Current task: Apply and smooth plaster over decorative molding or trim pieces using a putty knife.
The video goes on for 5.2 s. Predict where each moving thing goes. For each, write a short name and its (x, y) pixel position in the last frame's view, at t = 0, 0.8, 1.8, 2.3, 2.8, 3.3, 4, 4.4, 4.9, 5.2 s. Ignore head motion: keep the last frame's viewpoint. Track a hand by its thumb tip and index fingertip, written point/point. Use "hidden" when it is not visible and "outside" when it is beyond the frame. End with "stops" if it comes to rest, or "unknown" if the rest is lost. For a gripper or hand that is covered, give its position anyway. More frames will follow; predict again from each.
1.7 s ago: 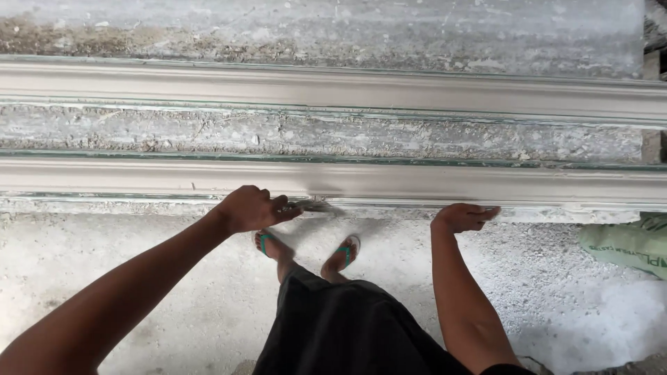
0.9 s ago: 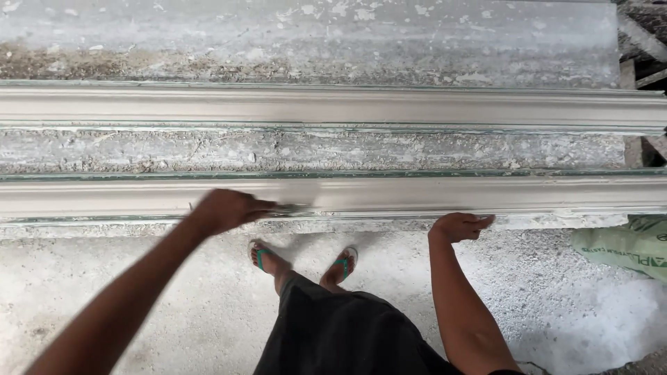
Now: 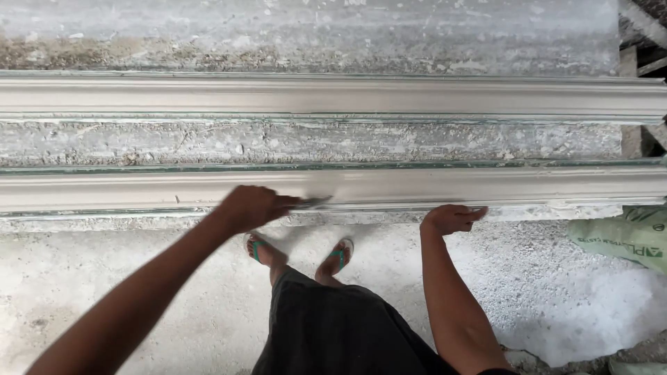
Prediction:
metal putty knife: (308, 202) (311, 203) (318, 198) (318, 198) (317, 198) (316, 206) (302, 228) (330, 224) (332, 224) (337, 224)
left hand: (288, 214)/(295, 207) (291, 211)/(294, 207) (300, 206)/(299, 205) (299, 205)/(301, 203) (300, 207)/(303, 202) (291, 219)/(303, 207) (273, 233)/(285, 224) (304, 227)/(315, 218) stops
right hand: (473, 208)/(488, 208) (472, 205)/(488, 204) (472, 204)/(488, 203) (469, 200)/(486, 197) (455, 235)/(441, 237) (492, 200)/(508, 200) (504, 215)/(511, 214) stops

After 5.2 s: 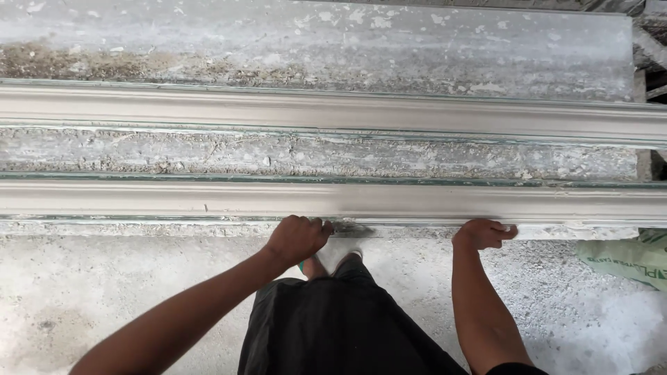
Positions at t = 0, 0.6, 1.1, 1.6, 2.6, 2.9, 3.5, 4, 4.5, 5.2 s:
metal putty knife: (344, 228) (348, 231) (347, 233) (349, 232) (328, 230) (333, 232) (358, 232) (363, 232) (373, 229) (357, 222)
left hand: (311, 232)/(325, 222) (318, 238)/(329, 228) (315, 241)/(325, 231) (318, 241)/(328, 231) (292, 241)/(316, 232) (299, 243)/(318, 236) (341, 244)/(353, 234) (335, 240)/(354, 234) (350, 235)/(361, 233) (338, 231)/(349, 224)
right hand: (508, 225)/(517, 224) (504, 230)/(513, 229) (502, 230)/(511, 228) (500, 226)/(511, 229) (501, 222)/(510, 221) (500, 224)/(508, 222) stops

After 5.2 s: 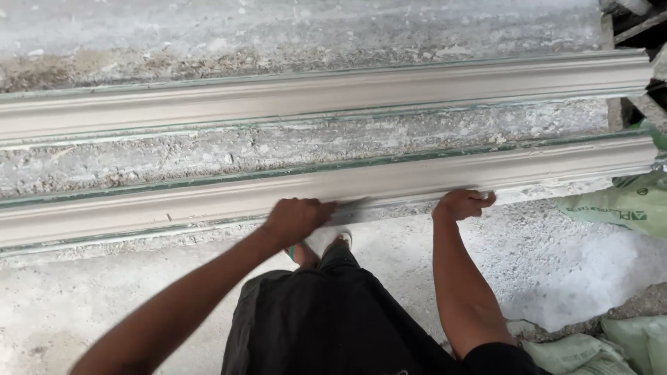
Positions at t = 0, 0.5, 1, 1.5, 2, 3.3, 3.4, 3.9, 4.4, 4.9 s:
metal putty knife: (344, 205) (351, 203) (356, 203) (360, 201) (361, 201) (368, 210) (368, 209) (388, 205) (370, 205) (376, 207)
left hand: (325, 216)/(335, 208) (333, 210)/(337, 205) (338, 212)/(343, 208) (344, 210)/(347, 204) (339, 212)/(346, 205) (343, 222)/(354, 214) (341, 220)/(353, 214) (362, 218)/(374, 211) (355, 221)/(353, 212) (363, 220)/(358, 212)
right hand: (483, 192)/(493, 190) (486, 200)/(497, 200) (484, 199)/(494, 199) (487, 201)/(497, 199) (483, 196)/(493, 195) (490, 193)/(497, 188) (488, 190)/(493, 186) (513, 200)/(523, 192) (542, 183)/(557, 177) (537, 185)/(550, 180)

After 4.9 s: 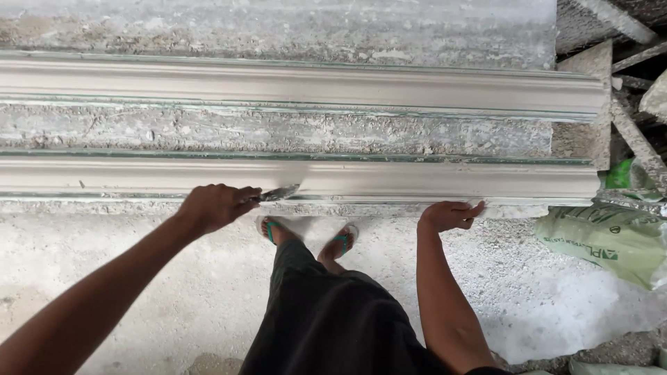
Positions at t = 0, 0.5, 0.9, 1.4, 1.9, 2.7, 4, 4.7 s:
metal putty knife: (273, 195) (280, 190) (322, 196) (336, 196) (347, 199) (319, 203) (332, 213) (377, 213)
left hand: (251, 205)/(255, 198) (260, 197)/(262, 192) (305, 203)/(308, 196) (314, 204)/(318, 195) (331, 206)/(334, 199) (297, 211)/(307, 203) (298, 219)/(316, 215) (341, 218)/(358, 209)
right hand: (469, 202)/(483, 199) (470, 205)/(485, 202) (467, 208)/(482, 205) (463, 207)/(481, 204) (462, 210)/(479, 208) (463, 211)/(479, 209) (461, 215)/(478, 213) (455, 213)/(472, 210)

